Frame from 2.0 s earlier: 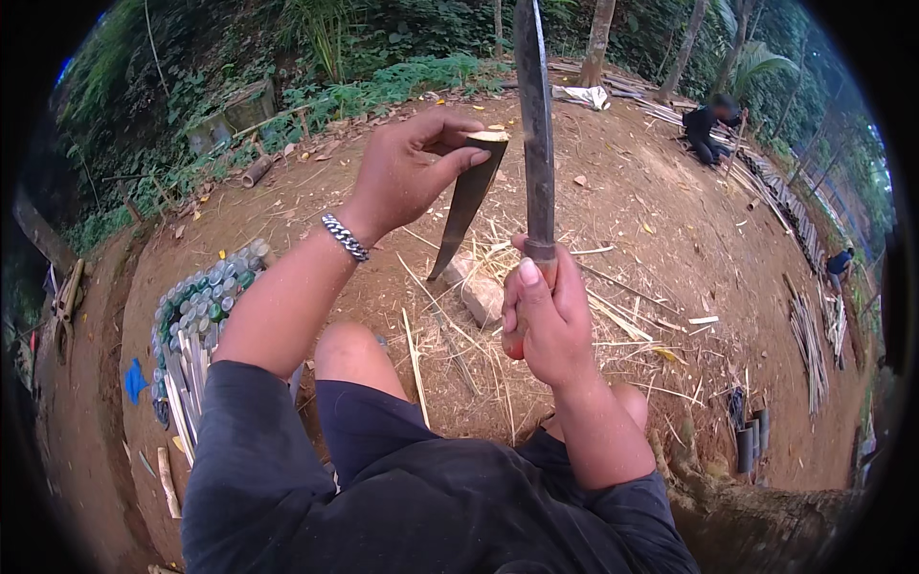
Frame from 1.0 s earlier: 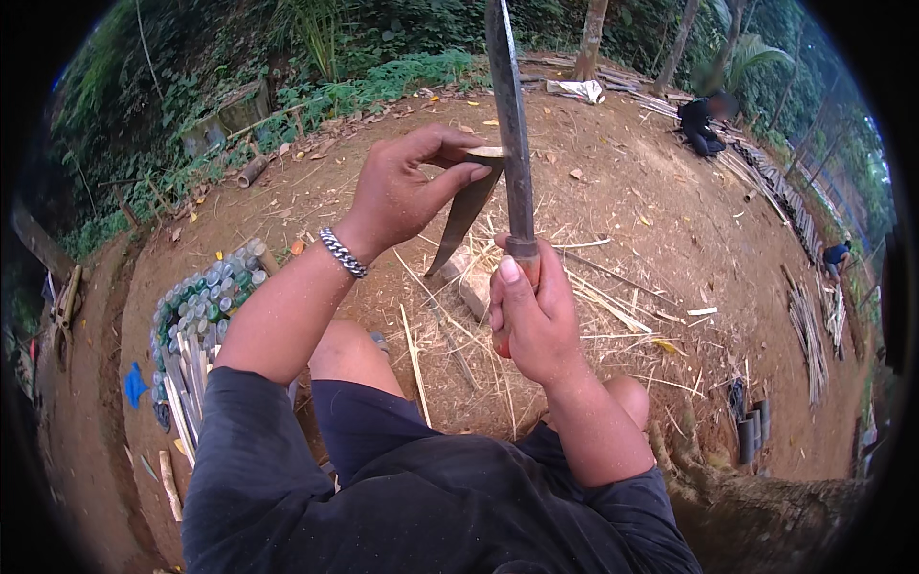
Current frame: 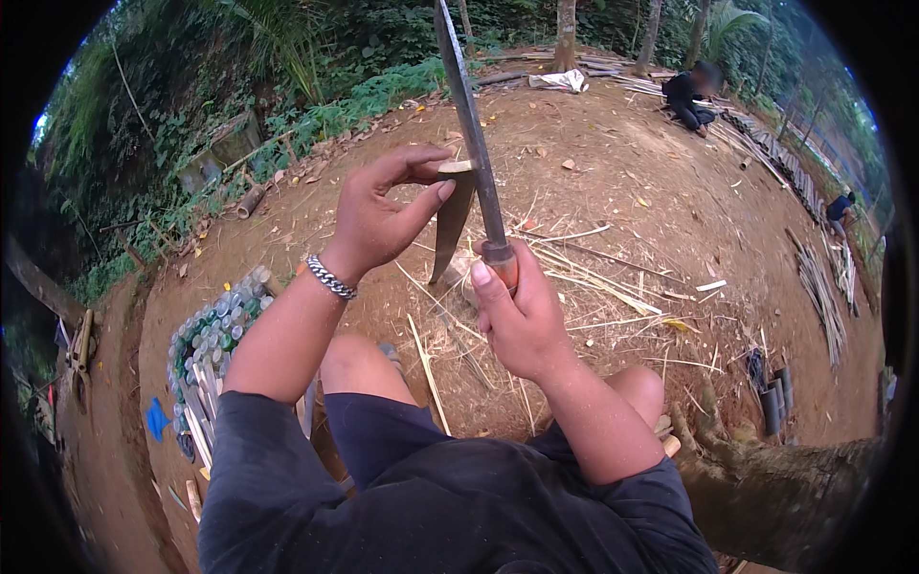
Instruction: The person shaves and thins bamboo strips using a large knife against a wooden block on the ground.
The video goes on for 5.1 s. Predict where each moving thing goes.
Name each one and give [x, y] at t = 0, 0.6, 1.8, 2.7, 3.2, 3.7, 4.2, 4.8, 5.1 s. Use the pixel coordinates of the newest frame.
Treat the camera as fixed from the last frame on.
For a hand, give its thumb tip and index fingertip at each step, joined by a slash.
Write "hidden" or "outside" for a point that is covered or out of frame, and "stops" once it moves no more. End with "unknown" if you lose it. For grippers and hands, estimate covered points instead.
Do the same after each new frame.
large knife with orange handle: [478, 161] [484, 155] [500, 155] [541, 180] [544, 167] [496, 157] [474, 214] [465, 188] [467, 181]
wide bamboo strip with dark outer skin: [451, 221] [458, 223] [478, 225] [516, 211] [507, 195] [485, 174] [465, 164] [461, 151] [461, 144]
narrow bamboo offcut: hidden hidden hidden hidden [529, 154] [486, 149] [482, 158] [474, 139] [473, 139]
left hand: [449, 191]/[447, 157] [452, 196]/[451, 165] [446, 64]/outside [611, 84]/[639, 49] [498, 113]/[505, 96] [493, 137]/[473, 124] [478, 114]/[451, 113] [474, 87]/[454, 87] [475, 69]/[460, 72]
right hand: [476, 269]/[482, 256] [484, 271]/[488, 258] [507, 275]/[509, 272] [550, 269]/[557, 273] [568, 233]/[579, 222] [512, 230]/[525, 223] [474, 252]/[480, 248] [494, 214]/[498, 219] [488, 215]/[493, 211]

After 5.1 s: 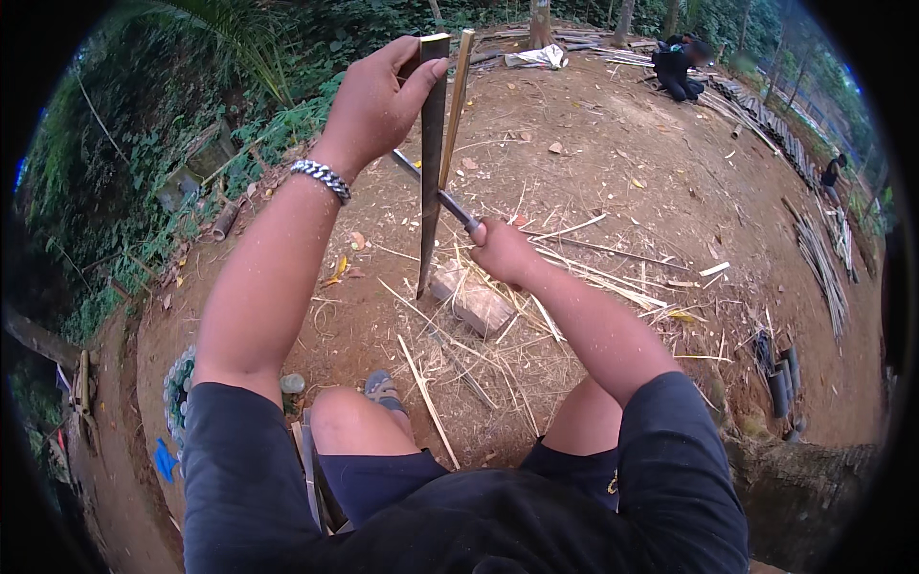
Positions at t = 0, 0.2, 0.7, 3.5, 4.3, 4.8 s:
large knife with orange handle: [447, 201] [442, 225] [420, 246] [432, 322] [504, 372] [524, 363]
wide bamboo strip with dark outer skin: [431, 172] [412, 180] [374, 186] hidden [276, 312] [250, 282]
narrow bamboo offcut: [449, 143] [429, 154] [413, 163] [530, 232] stops
left hand: [441, 66]/[421, 73] [400, 67]/[401, 71] [365, 35]/[362, 68] unknown
right hand: [475, 241]/[480, 233] [438, 266]/[448, 258] [443, 273]/[450, 272] [439, 353]/[445, 353] [509, 414]/[522, 419] [523, 402]/[529, 409]

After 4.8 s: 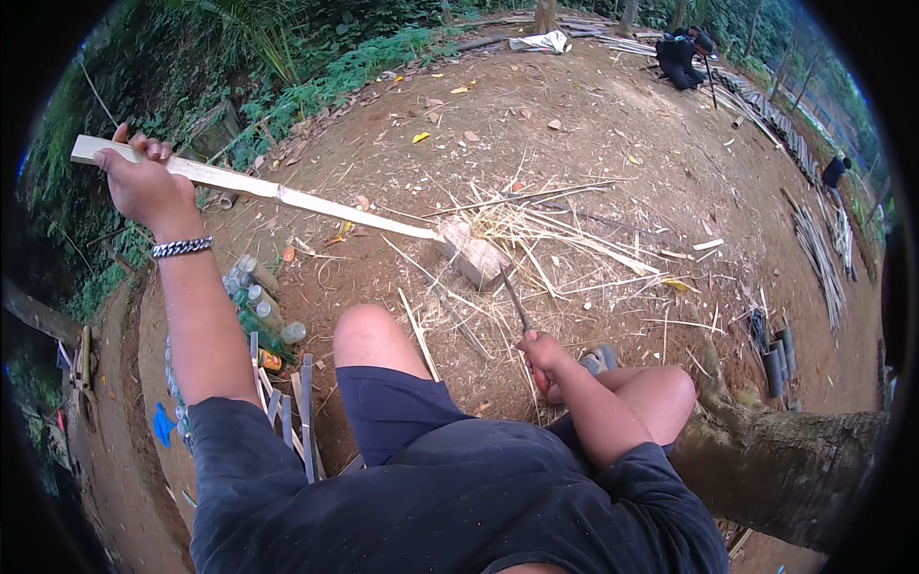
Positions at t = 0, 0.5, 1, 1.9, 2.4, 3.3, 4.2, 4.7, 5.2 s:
large knife with orange handle: [517, 306] [512, 297] [509, 299] [481, 256] [448, 236] [407, 221] [405, 232] [413, 238] [381, 242]
wide bamboo strip with dark outer skin: [273, 191] [344, 164] [341, 159] [347, 167] [342, 191] [365, 203] [372, 221] [374, 221] [359, 224]
left hand: [104, 157]/[134, 126] [190, 87]/[194, 96] [167, 89]/[205, 76] [149, 121]/[196, 97] [132, 198]/[192, 180] [133, 236]/[205, 217] [142, 283]/[211, 259] [145, 292]/[211, 268] [135, 279]/[192, 265]
right hand: [516, 344]/[522, 352] [507, 336]/[514, 344] [500, 334]/[508, 340] [475, 302]/[484, 300] [451, 293]/[461, 285] [426, 286]/[431, 279] [431, 286]/[437, 280] [447, 287]/[453, 287] [425, 299]/[426, 298]

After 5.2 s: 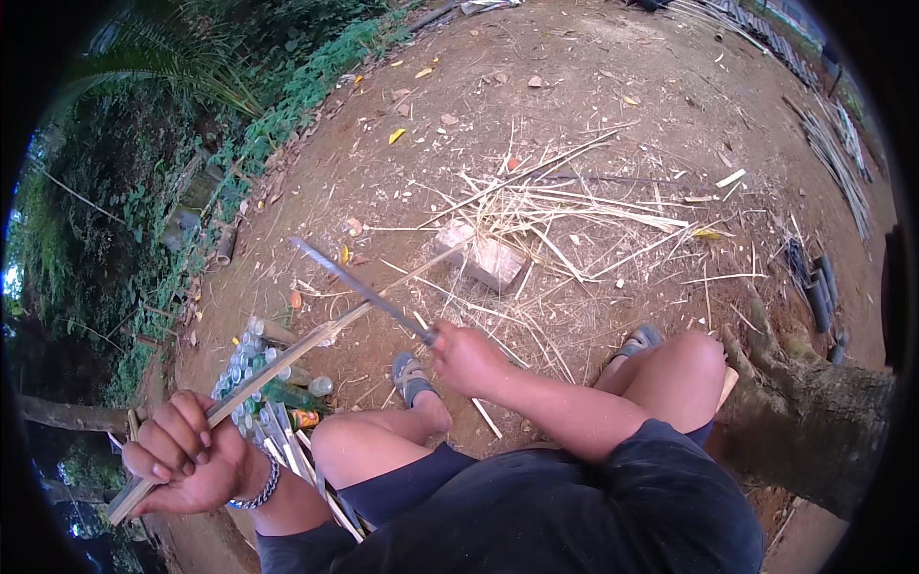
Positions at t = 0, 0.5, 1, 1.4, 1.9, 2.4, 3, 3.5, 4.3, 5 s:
large knife with orange handle: [370, 296] [359, 273] [452, 239] [481, 259] [369, 261] [328, 291] [470, 239] [461, 245] [395, 272] [468, 249]
wide bamboo strip with dark outer skin: [316, 339] [312, 299] [317, 270] [315, 269] [300, 280] [299, 294] [296, 289] [291, 293] [305, 304] [294, 303]
left hand: [132, 516]/[166, 476] [78, 437]/[118, 420] [46, 345]/[83, 349] [47, 353]/[84, 338] [72, 404]/[100, 351] [72, 417]/[108, 376] [50, 378]/[91, 346] [47, 362]/[86, 340] [80, 421]/[118, 392] [56, 396]/[98, 362]
right hand: [437, 349]/[439, 343] [442, 298]/[445, 298] [482, 282]/[480, 280] [503, 279]/[509, 284] [429, 307]/[429, 298] [422, 314]/[419, 301] [488, 266]/[487, 266] [490, 268]/[496, 273] [449, 297]/[441, 294] [485, 277]/[486, 277]

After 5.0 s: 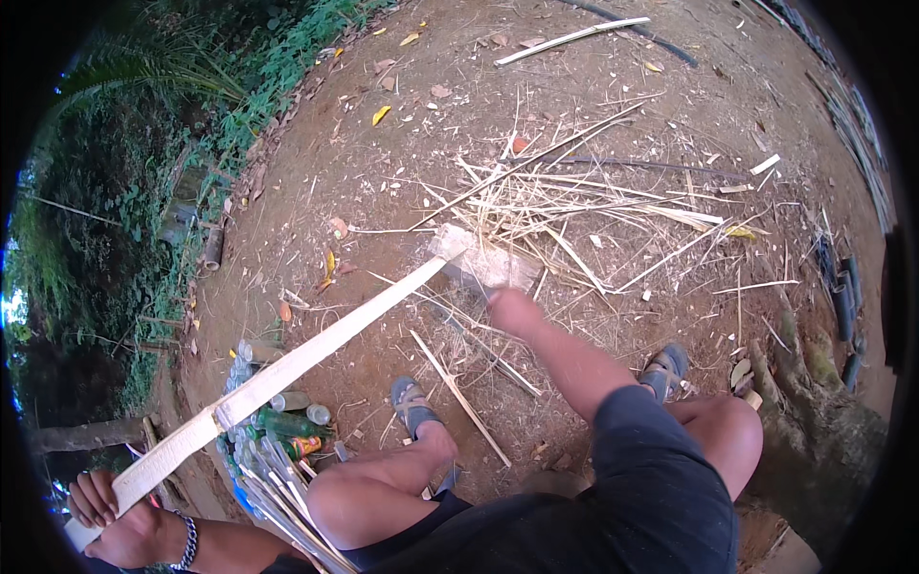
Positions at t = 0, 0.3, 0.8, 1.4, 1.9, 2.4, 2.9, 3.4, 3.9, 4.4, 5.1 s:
large knife with orange handle: [459, 276] [429, 282] [441, 272] [401, 301] [489, 267] [438, 301] [413, 309] [426, 296] [334, 357] [379, 326] [339, 334]
wide bamboo strip with dark outer skin: [256, 393] [252, 397] [256, 405] [266, 418] [263, 414] [268, 444] [268, 443] [262, 436] [260, 443] [261, 447] [247, 421]
right hand: [481, 312]/[483, 308] [485, 313]/[488, 308] [484, 308]/[488, 305] [463, 331]/[465, 323] [505, 307]/[508, 300] [473, 358]/[477, 346] [465, 353]/[467, 343] [472, 339]/[474, 330] [414, 403]/[413, 385] [439, 375]/[442, 365] [432, 359]/[433, 352]

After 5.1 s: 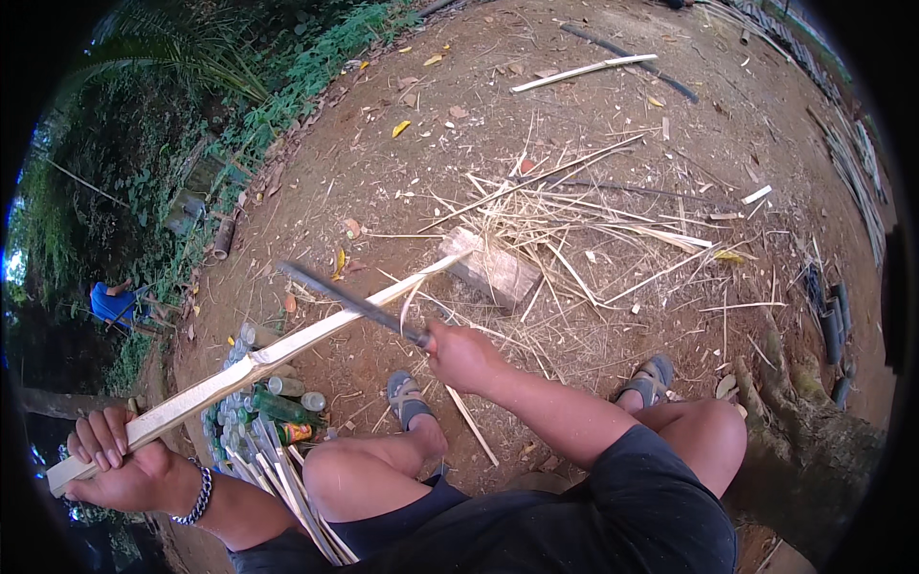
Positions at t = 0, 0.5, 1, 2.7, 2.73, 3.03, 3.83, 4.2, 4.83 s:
large knife with orange handle: [359, 306] [375, 289] [408, 284] [421, 271] [417, 267] [400, 286] [480, 264] [501, 260] [341, 306]
wide bamboo strip with dark outer skin: [266, 360] [265, 342] [271, 350] [276, 352] [275, 345] [275, 345] [271, 339] [274, 337] [270, 353]
right hand: [442, 338]/[443, 334] [463, 319]/[460, 312] [463, 327]/[466, 324] [464, 317]/[464, 313] [465, 317]/[465, 314] [466, 317]/[467, 318] [498, 295]/[502, 294] [519, 293]/[526, 298] [422, 342]/[420, 328]

